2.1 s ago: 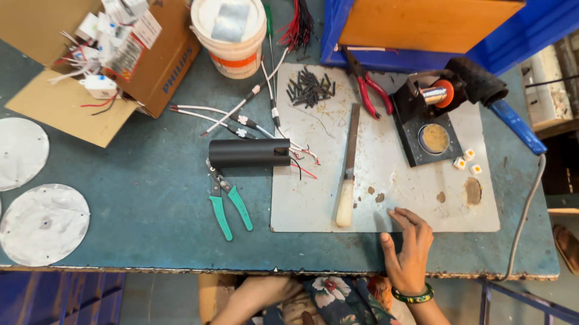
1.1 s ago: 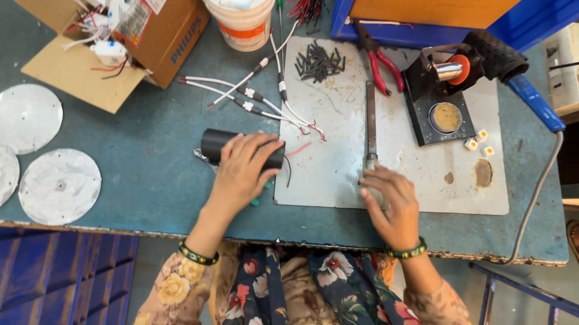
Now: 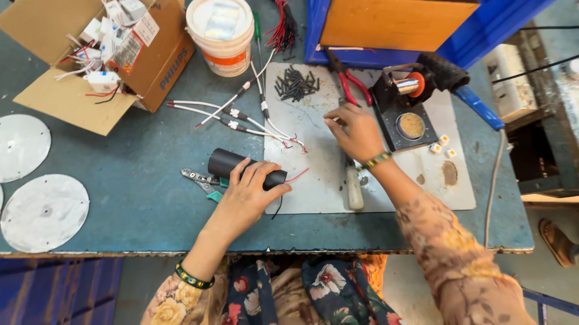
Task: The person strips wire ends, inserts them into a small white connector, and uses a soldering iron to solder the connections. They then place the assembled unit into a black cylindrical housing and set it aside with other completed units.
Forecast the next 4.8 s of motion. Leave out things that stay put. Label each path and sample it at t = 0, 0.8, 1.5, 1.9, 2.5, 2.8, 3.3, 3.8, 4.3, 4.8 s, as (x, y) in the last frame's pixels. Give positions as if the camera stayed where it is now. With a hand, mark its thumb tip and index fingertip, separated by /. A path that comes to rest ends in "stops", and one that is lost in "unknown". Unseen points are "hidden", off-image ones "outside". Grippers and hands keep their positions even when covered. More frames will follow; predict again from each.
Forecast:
black cylindrical housing with wires: (247, 171) (242, 171) (226, 166) stops
green-handled wire stripper: (214, 186) (210, 187) (193, 192) stops
short black heat-shrink sleeves: hidden (307, 96) (319, 148) (314, 156) (311, 160) (310, 160) (309, 162) (307, 164) (298, 173) (299, 174)
left hand: (268, 197)/(286, 188) (278, 201)/(284, 197) (291, 174)/(287, 171) (288, 170)/(286, 167) (288, 170)/(286, 168) (288, 170)/(285, 167) (288, 172)/(285, 169) (289, 173)/(285, 166) (289, 173)/(286, 169) (282, 178)/(278, 173)
right hand: (326, 123)/(327, 119) (315, 97)/(311, 93) (325, 146)/(326, 137) (320, 152)/(320, 145) (317, 157)/(317, 149) (314, 158)/(316, 150) (315, 158)/(317, 153) (312, 163)/(314, 155) (302, 174)/(302, 164) (303, 173)/(303, 168)

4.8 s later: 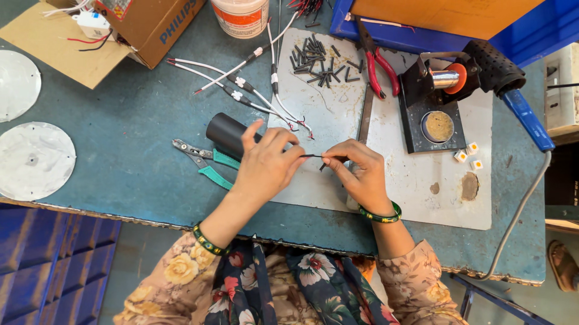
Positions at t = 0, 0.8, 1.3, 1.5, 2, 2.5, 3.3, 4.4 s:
black cylindrical housing with wires: (243, 140) (247, 135) (252, 127) (250, 124) (247, 125) (248, 126) (255, 126) (269, 150)
short black heat-shrink sleeves: (323, 161) (331, 159) (333, 152) (340, 147) (338, 146) (334, 149) (320, 156) hidden
left hand: (303, 162)/(300, 156) (295, 165)/(298, 147) (304, 162)/(303, 158) (311, 155)/(309, 150) (311, 152)/(308, 149) (309, 153)/(308, 151) (310, 161)/(310, 154) (162, 85)/(133, 66)
right hand: (326, 160)/(328, 155) (331, 152)/(333, 150) (338, 145)/(341, 139) (347, 143)/(351, 136) (346, 141)/(351, 137) (344, 144)/(348, 141) (325, 159)/(324, 153) (324, 160)/(326, 152)

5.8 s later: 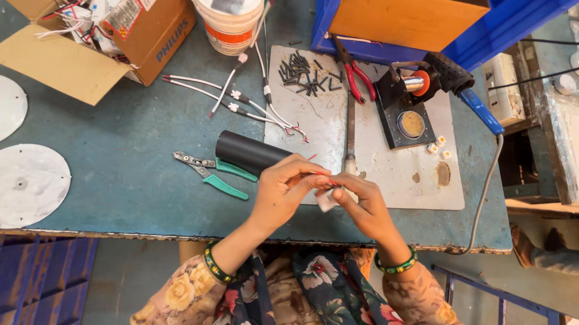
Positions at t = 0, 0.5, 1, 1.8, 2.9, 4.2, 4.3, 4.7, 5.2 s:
small white connector module with wires: (327, 200) (343, 205) (346, 216) (344, 219) (337, 224) (338, 206) (340, 203) (336, 204) (331, 221)
left hand: (323, 181)/(327, 173) (299, 173)/(297, 158) (307, 191)/(307, 183) (295, 200)/(290, 195) (283, 198)/(287, 197) (281, 190)/(282, 188) (282, 195)/(282, 188) (294, 214)/(291, 205) (281, 214)/(279, 212)
right hand: (334, 191)/(327, 184) (333, 187)/(332, 183) (341, 193)/(333, 196) (338, 194)/(331, 201) (328, 208)/(324, 209) (334, 220)/(331, 195) (335, 216)/(333, 190) (335, 215)/(332, 191) (335, 236)/(323, 216)

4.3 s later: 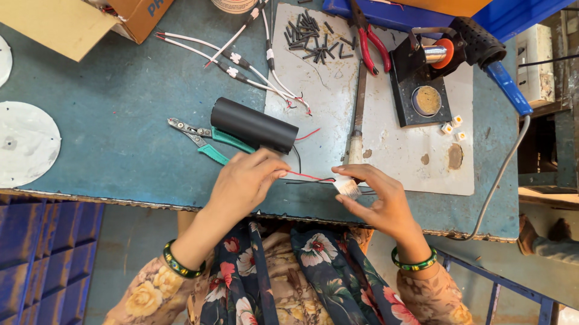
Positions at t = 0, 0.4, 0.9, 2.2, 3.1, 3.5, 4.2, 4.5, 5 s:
small white connector module with wires: (346, 186) (344, 186) (338, 205) (350, 191) (332, 193) (330, 190) (321, 167) (353, 161) (365, 165)
metal file with white handle: (357, 125) (357, 125) (357, 125) (357, 125) (357, 125) (357, 125) (357, 125) (387, 118) (351, 120)
left hand: (285, 173)/(284, 165) (296, 194)/(293, 184) (282, 193)/(280, 190) (254, 182)/(256, 177) (273, 194)/(265, 193) (294, 197)/(294, 183) (309, 161)/(303, 159) (343, 156)/(335, 153) (336, 174)/(337, 161)
right hand: (339, 198)/(340, 170) (340, 196)/(338, 171) (338, 218)/(327, 197) (348, 202)/(341, 182) (332, 205)/(325, 188) (327, 201)/(325, 183) (357, 165)/(368, 139) (409, 154)/(403, 136) (366, 161)/(371, 146)

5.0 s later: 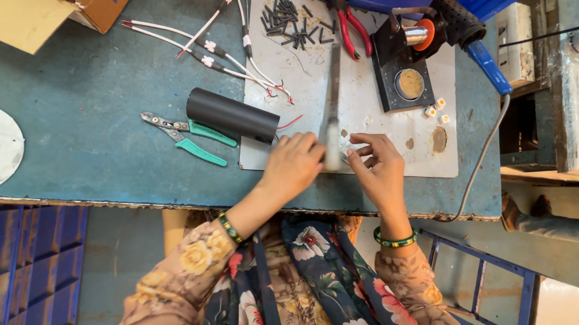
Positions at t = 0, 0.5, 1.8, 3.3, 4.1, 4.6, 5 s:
black cylindrical housing with wires: (233, 116) (233, 116) (229, 108) (240, 91) (220, 109) stops
small white connector module with wires: (349, 155) (345, 154) (348, 166) (357, 160) stops
left hand: (320, 166)/(321, 153) (306, 174)/(300, 166) (309, 162)/(311, 149) (295, 114)/(293, 112) (281, 132)/(278, 128) stops
right hand: (349, 152)/(354, 136) (322, 178)/(321, 153) (325, 179)/(329, 149) (365, 162)/(372, 148) (355, 154)/(360, 142) (372, 145)/(378, 136) (373, 145)/(380, 138)

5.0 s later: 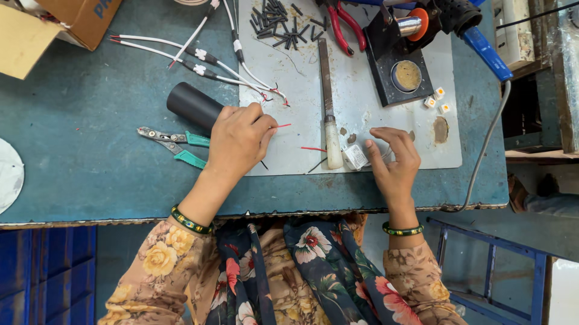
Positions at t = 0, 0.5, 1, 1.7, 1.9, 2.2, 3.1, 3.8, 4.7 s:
black cylindrical housing with wires: (209, 114) (212, 110) (211, 117) (235, 123) (291, 134) (314, 115) (333, 87) (332, 84) (258, 142)
left hand: (275, 132)/(272, 129) (268, 147)/(275, 137) (253, 159)/(254, 161) (297, 134)/(290, 124) (329, 123)/(322, 115) (389, 97)/(386, 93) (388, 87)/(385, 86) (391, 79)/(390, 79) (302, 102)/(299, 96)
right hand: (368, 141)/(374, 133) (355, 157)/(356, 151) (362, 153)/(364, 147) (286, 182)/(301, 141) (253, 164)/(268, 128) (314, 117)/(293, 104) (371, 77)/(334, 70) (367, 79)/(330, 74) (238, 154)/(234, 138)

